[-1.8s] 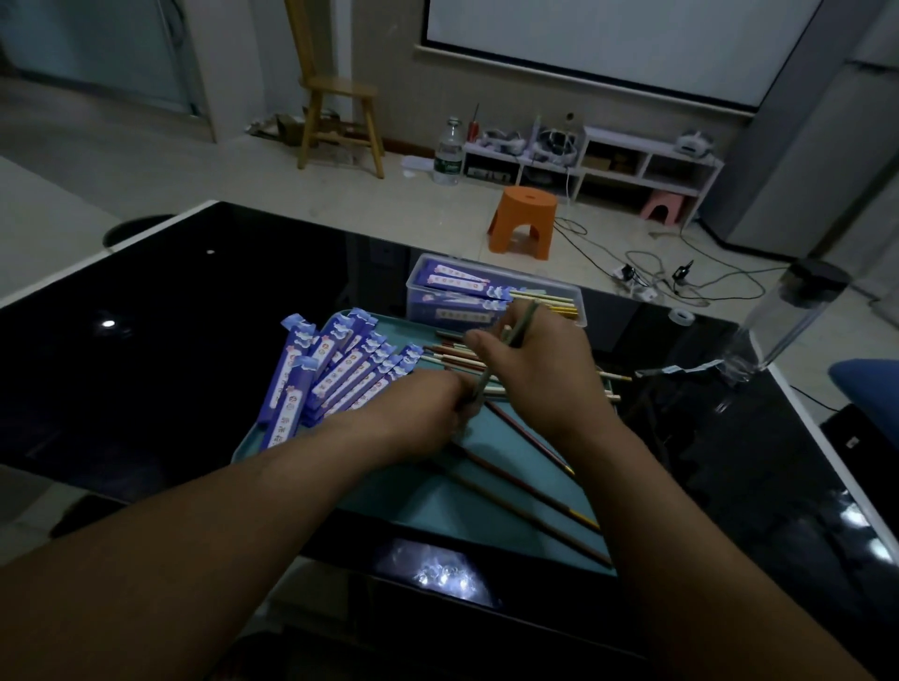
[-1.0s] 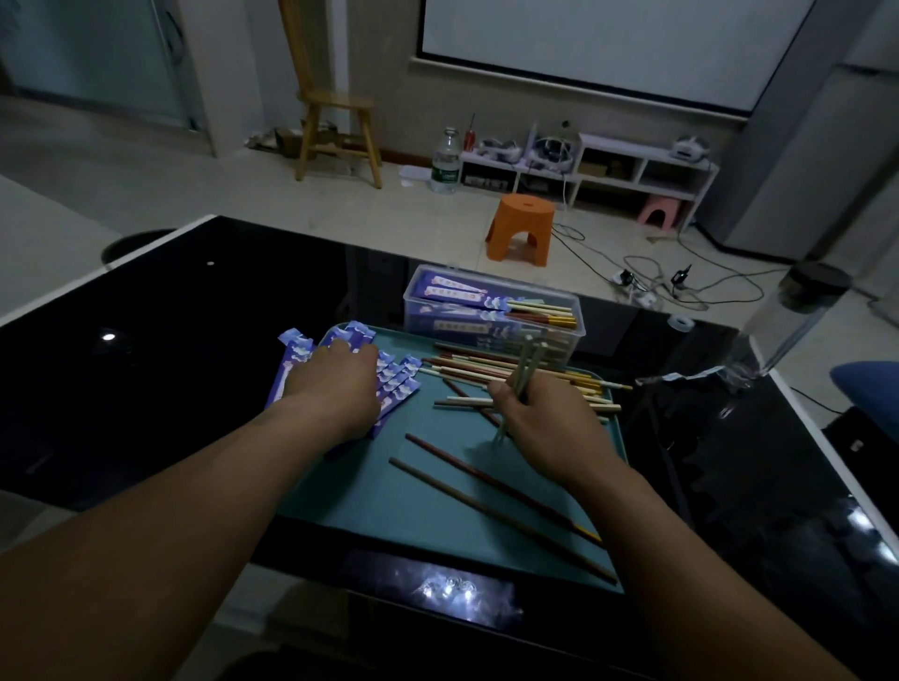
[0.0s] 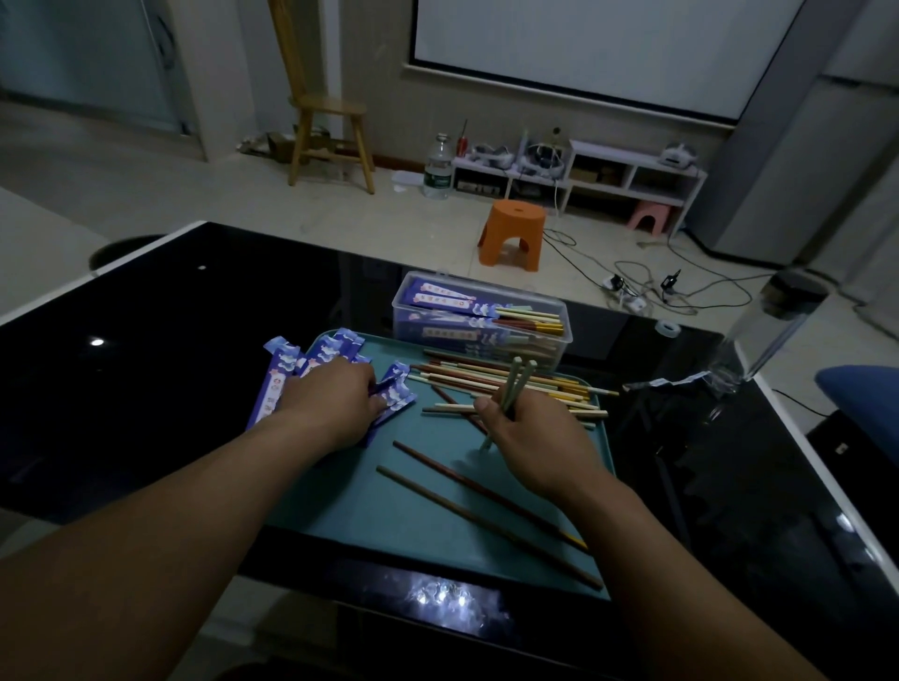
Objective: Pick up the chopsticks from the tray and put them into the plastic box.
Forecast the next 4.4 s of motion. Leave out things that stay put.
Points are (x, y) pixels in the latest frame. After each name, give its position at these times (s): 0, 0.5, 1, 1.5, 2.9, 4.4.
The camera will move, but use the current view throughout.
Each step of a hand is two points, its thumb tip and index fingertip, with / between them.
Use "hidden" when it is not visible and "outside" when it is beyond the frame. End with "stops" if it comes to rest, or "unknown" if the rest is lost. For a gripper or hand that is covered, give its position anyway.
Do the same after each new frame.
pale green chopstick pair: (506, 400) (509, 400) (587, 366) (584, 364) (484, 429) (503, 311)
purple paper chopstick sleeve: (377, 403) (425, 366) (443, 409) (431, 451) (415, 466) (466, 303)
left hand: (383, 389)/(369, 389) (423, 379)/(419, 376) (466, 408)/(464, 422) (485, 411)/(498, 436) (487, 426)/(479, 451) (406, 324)/(406, 329)
right hand: (480, 394)/(492, 425) (483, 388)/(494, 423) (572, 340)/(556, 366) (574, 328)/(551, 357) (486, 385)/(482, 408) (552, 310)/(541, 318)

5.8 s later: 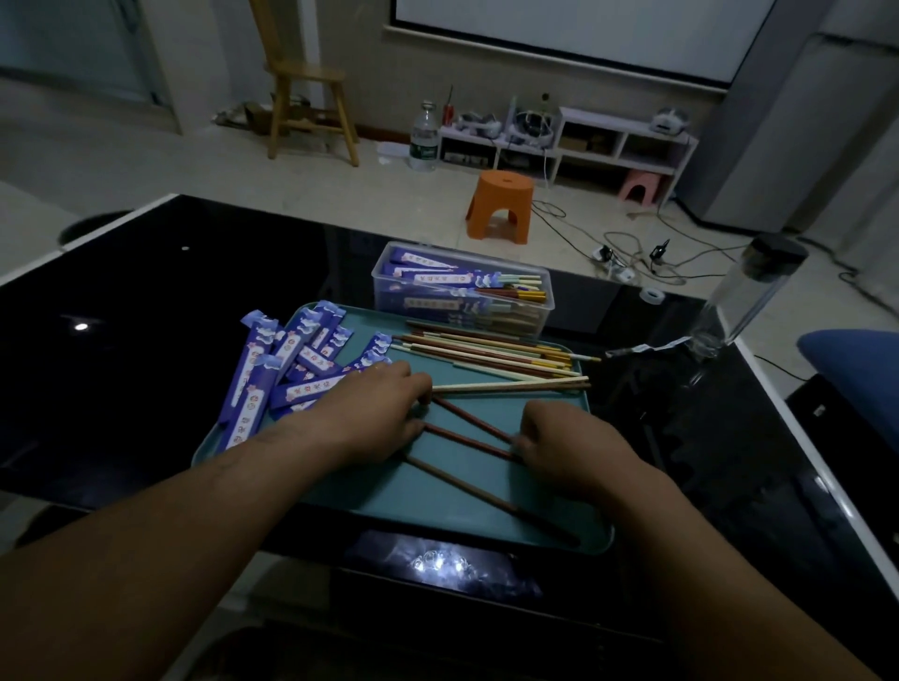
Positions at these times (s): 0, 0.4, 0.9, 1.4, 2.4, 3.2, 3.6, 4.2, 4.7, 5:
red chopstick pair with yellow ends: (494, 441) (478, 445) (475, 442) (478, 339) (531, 347) (540, 352) (569, 348) (618, 344) (603, 341) (578, 342)
purple paper chopstick sleeve: hidden hidden hidden (303, 390) (358, 375) (386, 380) (439, 378) (435, 376) (437, 380) (416, 415)
left hand: (427, 420)/(429, 401) (434, 420)/(440, 405) (430, 418)/(434, 419) (433, 358)/(418, 378) (365, 379)/(354, 362) (399, 386)/(386, 365) (468, 387)/(463, 402) (474, 375)/(463, 379) (475, 388)/(461, 379) (473, 385)/(468, 392)
right hand: (508, 434)/(525, 436) (490, 451)/(506, 443) (482, 444)/(490, 439) (505, 363)/(512, 360) (502, 345)/(504, 380) (496, 360)/(498, 398) (513, 345)/(494, 369) (553, 331)/(538, 352) (539, 327)/(521, 348) (516, 334)/(500, 364)

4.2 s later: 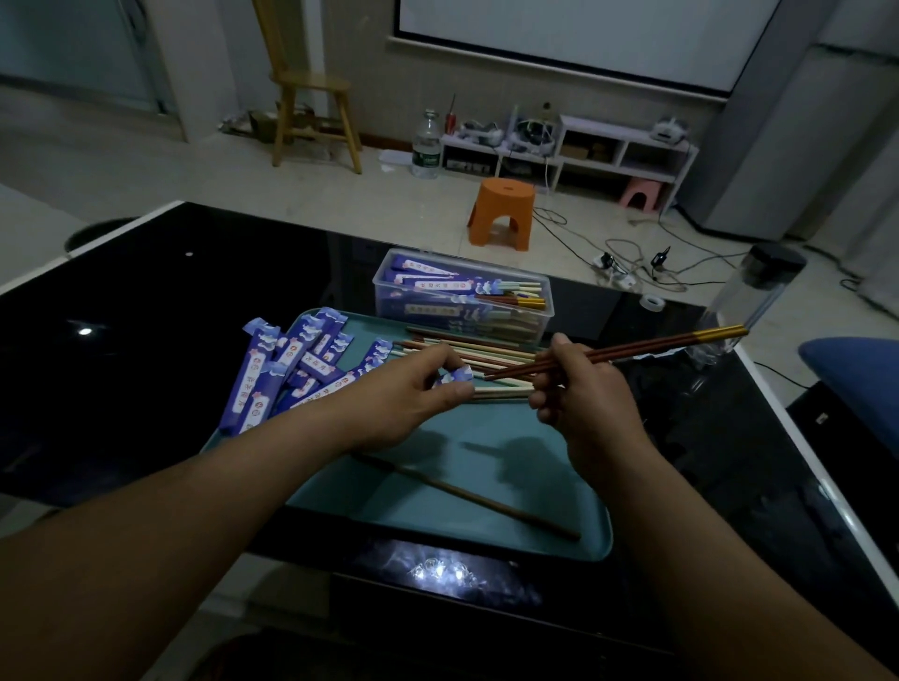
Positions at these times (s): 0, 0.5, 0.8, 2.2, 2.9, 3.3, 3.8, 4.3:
red chopstick pair with yellow ends: (615, 352) (598, 350) (574, 351) (472, 405) (507, 368) (502, 370) (486, 353) (499, 280)
purple paper chopstick sleeve: (435, 383) (437, 387) (416, 422) (385, 435) (443, 362) (441, 365) (432, 347) (448, 277)
left hand: (474, 382)/(464, 386) (475, 394)/(462, 386) (473, 392)/(468, 399) (448, 410)/(444, 415) (420, 342)/(411, 366) (416, 347)/(404, 368) (400, 324)/(395, 323) (359, 282)/(361, 285)
right hand: (553, 338)/(538, 359) (539, 334)/(521, 355) (516, 342)/(501, 372) (510, 375)/(496, 384) (561, 360)/(550, 365) (558, 362)/(541, 370) (555, 352)/(539, 360) (559, 287)/(544, 290)

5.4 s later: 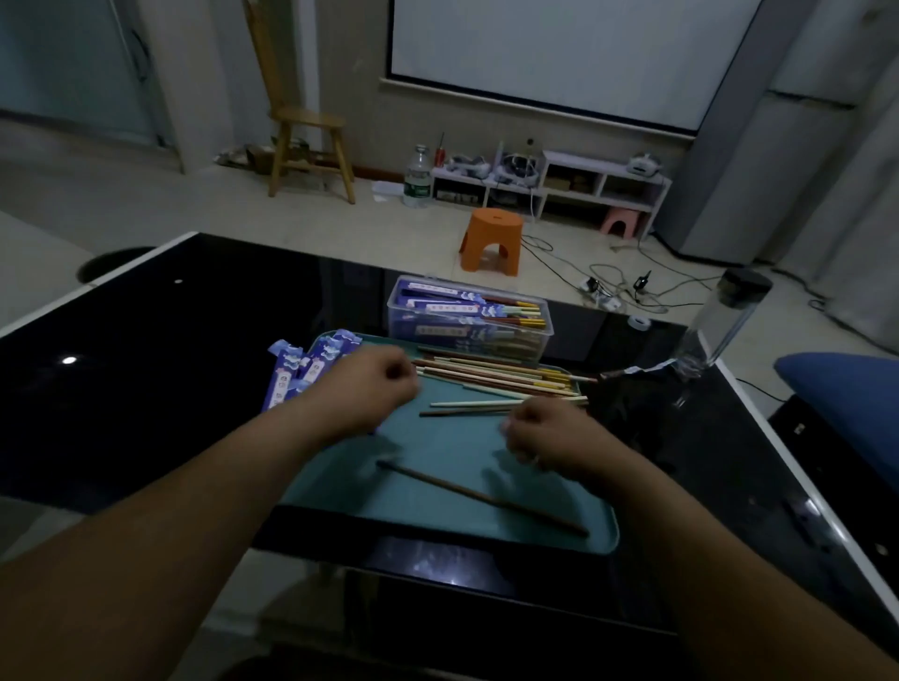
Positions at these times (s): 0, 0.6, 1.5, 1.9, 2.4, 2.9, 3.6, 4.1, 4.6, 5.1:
brown wooden chopstick pair: (482, 497) (495, 428) (523, 406) (523, 382) (517, 364) (547, 361) (595, 356) (602, 352) (587, 358) (537, 386)
purple paper chopstick sleeve: hidden (352, 406) (352, 406) (352, 406) (357, 396) (421, 389) (449, 399) (439, 406) (445, 411) (421, 437)
left hand: (419, 383)/(414, 389) (460, 419)/(456, 406) (455, 430)/(447, 432) (477, 410)/(454, 449) (373, 397)/(358, 395) (438, 382)/(439, 389) (478, 396)/(469, 402) (467, 418)/(452, 408) (481, 418)/(470, 411) (463, 413)/(456, 425)
right hand: (500, 424)/(507, 436) (516, 424)/(512, 425) (491, 397)/(488, 433) (502, 368)/(493, 391) (489, 359)/(492, 389) (515, 354)/(510, 385) (570, 341)/(553, 366) (583, 331)/(564, 351) (559, 339)/(542, 361) (600, 345)/(589, 349)

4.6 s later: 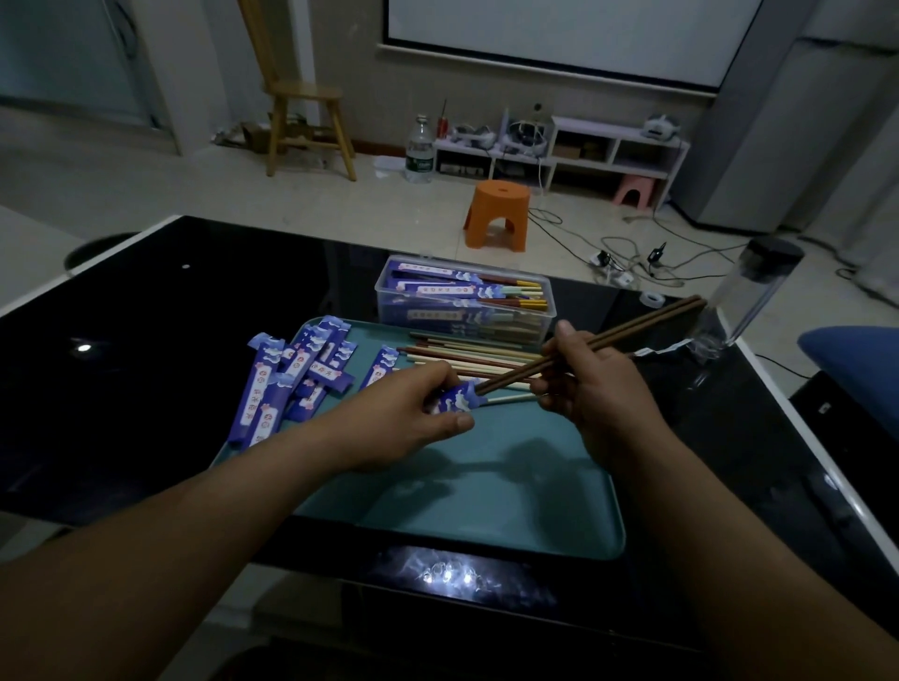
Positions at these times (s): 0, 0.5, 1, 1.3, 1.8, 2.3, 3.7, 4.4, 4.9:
brown wooden chopstick pair: (590, 345) (536, 375) (500, 396) (481, 402) (499, 374) (492, 372) (489, 287) (481, 286) (481, 286)
purple paper chopstick sleeve: (428, 409) (403, 437) (405, 441) (397, 443) (443, 377) (434, 371) (437, 275) stops
left hand: (472, 414)/(459, 406) (452, 408)/(444, 421) (457, 414)/(450, 428) (455, 415)/(447, 428) (413, 357)/(413, 387) (407, 354)/(398, 378) (356, 303)/(357, 306) (385, 377)/(373, 367) (384, 403)/(386, 385)
right hand: (559, 324)/(540, 349) (606, 329)/(594, 333) (559, 345)/(546, 360) (525, 360)/(518, 378) (567, 358)/(556, 364) (580, 363)/(567, 369) (548, 296)/(539, 296) (511, 361)/(502, 355) (508, 396)/(505, 396)

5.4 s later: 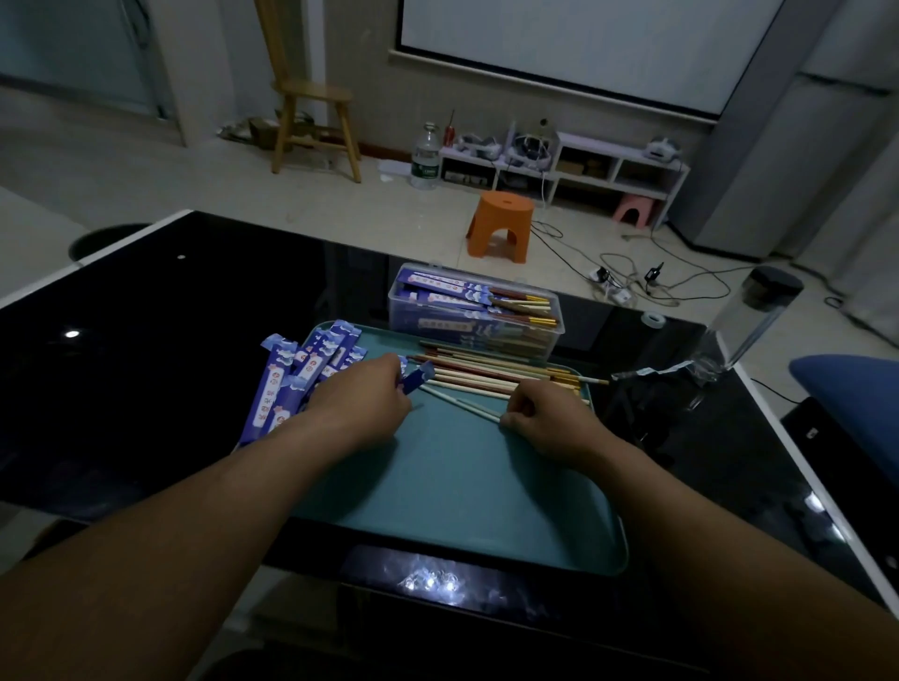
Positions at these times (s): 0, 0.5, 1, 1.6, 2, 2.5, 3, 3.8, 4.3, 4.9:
cream chopstick pair: (489, 414) (491, 414) (496, 399) (488, 428) (507, 442) (545, 380) (534, 361) (599, 357) (550, 380) (511, 405)
purple paper chopstick sleeve: (400, 385) (396, 375) (400, 379) (419, 375) (440, 428) (464, 416) (446, 406) (457, 408) (426, 445) (425, 452)
left hand: (398, 387)/(395, 386) (399, 388)/(393, 373) (395, 389)/(399, 384) (408, 387)/(420, 384) (431, 433)/(431, 439) (482, 421)/(476, 443) (469, 396)/(457, 412) (481, 416)/(473, 409) (468, 418)/(463, 428) (467, 425)/(460, 433)
right hand: (500, 415)/(510, 415) (521, 400)/(522, 400) (514, 399)/(526, 403) (503, 441)/(515, 431) (512, 440)/(518, 440) (506, 387)/(494, 410) (508, 376)/(514, 401) (561, 353)/(542, 369) (564, 354)/(543, 376) (557, 372)/(535, 385)

